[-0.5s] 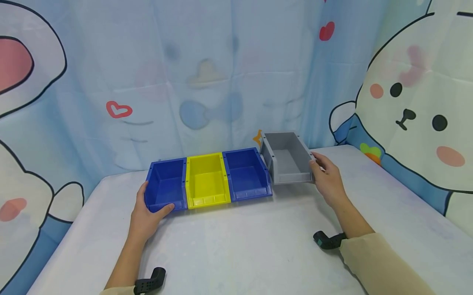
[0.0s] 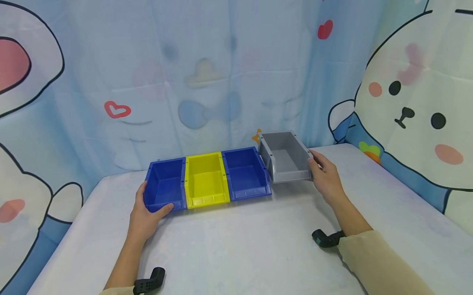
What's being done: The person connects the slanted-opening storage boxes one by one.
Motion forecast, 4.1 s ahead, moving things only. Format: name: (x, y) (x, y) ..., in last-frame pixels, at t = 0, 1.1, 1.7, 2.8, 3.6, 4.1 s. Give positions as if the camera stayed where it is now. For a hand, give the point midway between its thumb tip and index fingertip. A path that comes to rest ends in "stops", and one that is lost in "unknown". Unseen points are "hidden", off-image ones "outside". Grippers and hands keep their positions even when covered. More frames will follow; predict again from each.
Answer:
right hand: (321, 153) (313, 148) (283, 159) unknown

